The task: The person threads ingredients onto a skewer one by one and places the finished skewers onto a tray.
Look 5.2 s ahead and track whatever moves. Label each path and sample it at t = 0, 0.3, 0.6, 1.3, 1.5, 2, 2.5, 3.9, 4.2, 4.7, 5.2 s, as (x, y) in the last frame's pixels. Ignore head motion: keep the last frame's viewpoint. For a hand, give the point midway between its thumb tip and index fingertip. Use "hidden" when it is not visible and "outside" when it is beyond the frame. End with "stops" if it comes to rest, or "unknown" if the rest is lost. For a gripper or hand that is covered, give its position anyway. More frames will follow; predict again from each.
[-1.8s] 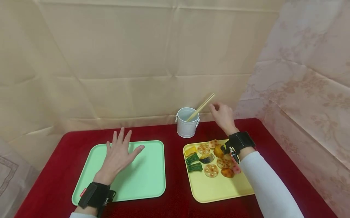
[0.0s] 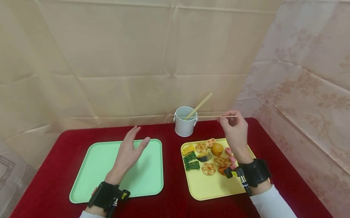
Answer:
wooden skewer: (211, 117) (190, 124) (176, 130) (164, 139) (162, 139) (152, 141) (152, 148) (153, 148) (154, 149) (161, 157) (164, 161)
yellow pepper piece: (188, 150) (188, 150) (188, 150) (188, 150) (188, 150) (188, 150) (188, 150) (188, 142) (187, 138) (188, 135) (189, 133)
left hand: (145, 133) (153, 133) (161, 134) (165, 137) (164, 137) (157, 141) (156, 146) (156, 149) (156, 151) (162, 160) (165, 165)
right hand: (222, 116) (208, 129) (195, 137) (183, 147) (181, 148) (191, 141) (190, 145) (194, 140) (193, 138) (194, 135) (194, 133)

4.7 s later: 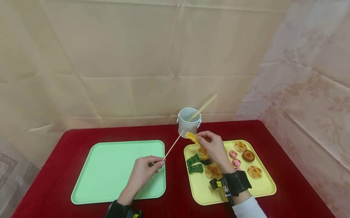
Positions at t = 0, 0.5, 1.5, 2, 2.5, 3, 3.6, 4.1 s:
wooden skewer: (164, 159) (167, 163) (167, 164) (168, 163) (171, 162) (172, 164) (172, 163) (171, 161)
yellow pepper piece: (192, 137) (193, 135) (186, 139) (184, 140) (184, 140) (187, 138) (180, 147) (174, 153)
left hand: (165, 162) (168, 167) (168, 167) (169, 167) (172, 166) (173, 168) (173, 166) (172, 165)
right hand: (197, 137) (198, 135) (192, 139) (190, 140) (190, 139) (192, 136) (183, 144) (177, 151)

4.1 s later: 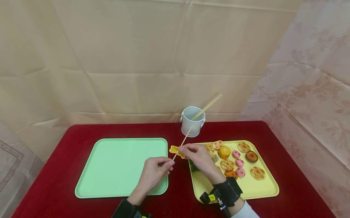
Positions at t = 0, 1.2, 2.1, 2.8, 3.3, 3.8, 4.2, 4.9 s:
yellow pepper piece: (177, 151) (170, 153) (170, 153) (170, 154) (175, 162) stops
green pepper piece: (195, 159) (195, 159) (194, 159) (196, 140) (200, 134) (200, 133) (199, 133) (196, 135)
right hand: (180, 149) (194, 148) (196, 154) (200, 138) (205, 133) (206, 132) (205, 132) (202, 134)

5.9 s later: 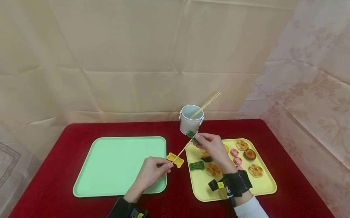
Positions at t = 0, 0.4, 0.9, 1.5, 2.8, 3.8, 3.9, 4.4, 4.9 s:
wooden skewer: (174, 161) (174, 160) (173, 160) (173, 160) (169, 155) stops
yellow pepper piece: (176, 160) (175, 159) (175, 159) (174, 159) (170, 155) (169, 155) stops
green pepper piece: (193, 137) (188, 143) (183, 148) (181, 150) (176, 147) (174, 147) stops
green pepper piece: (197, 165) (197, 165) (197, 165) (197, 165) (197, 165) (197, 165) (197, 166) (198, 153) (193, 133)
left hand: (173, 166) (174, 165) (174, 165) (173, 165) (169, 162) (168, 161) stops
right hand: (195, 136) (191, 141) (186, 147) (183, 149) (190, 146) (198, 165) (198, 165) (198, 153) (194, 134)

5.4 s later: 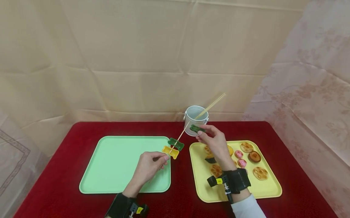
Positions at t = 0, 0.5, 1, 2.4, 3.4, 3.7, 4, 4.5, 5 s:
green pepper piece: (176, 144) (178, 147) stops
green pepper piece: (197, 130) (199, 129) (197, 128) (193, 131) (192, 133) (191, 135) (188, 138) (184, 141) (184, 142)
right hand: (199, 129) (204, 128) (203, 128) (198, 130) (197, 134) (196, 135) (193, 137) (190, 142) (189, 143)

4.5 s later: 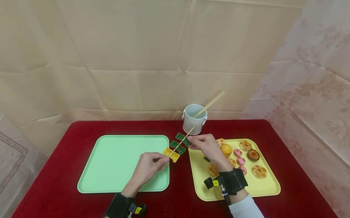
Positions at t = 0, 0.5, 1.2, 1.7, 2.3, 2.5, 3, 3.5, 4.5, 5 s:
wooden skewer: (170, 156) (169, 156) (170, 156) (170, 156) (151, 151) (136, 153) (111, 158) (102, 162) (101, 163) (100, 164)
yellow pepper piece: (171, 155) (171, 155) (171, 155) (172, 155) (153, 150) (137, 151) (111, 157) (103, 160) stops
green pepper piece: (177, 148) (177, 148) (177, 147) (178, 147) (157, 142) (142, 142) (114, 149) (106, 153) stops
green pepper piece: (183, 140) (183, 141) (181, 143) (182, 142) (161, 136) (145, 136) (117, 142) (108, 146) stops
left hand: (170, 161) (169, 161) (170, 161) (170, 161) (152, 156) (136, 157) (110, 165) (101, 168) (134, 142) (152, 134)

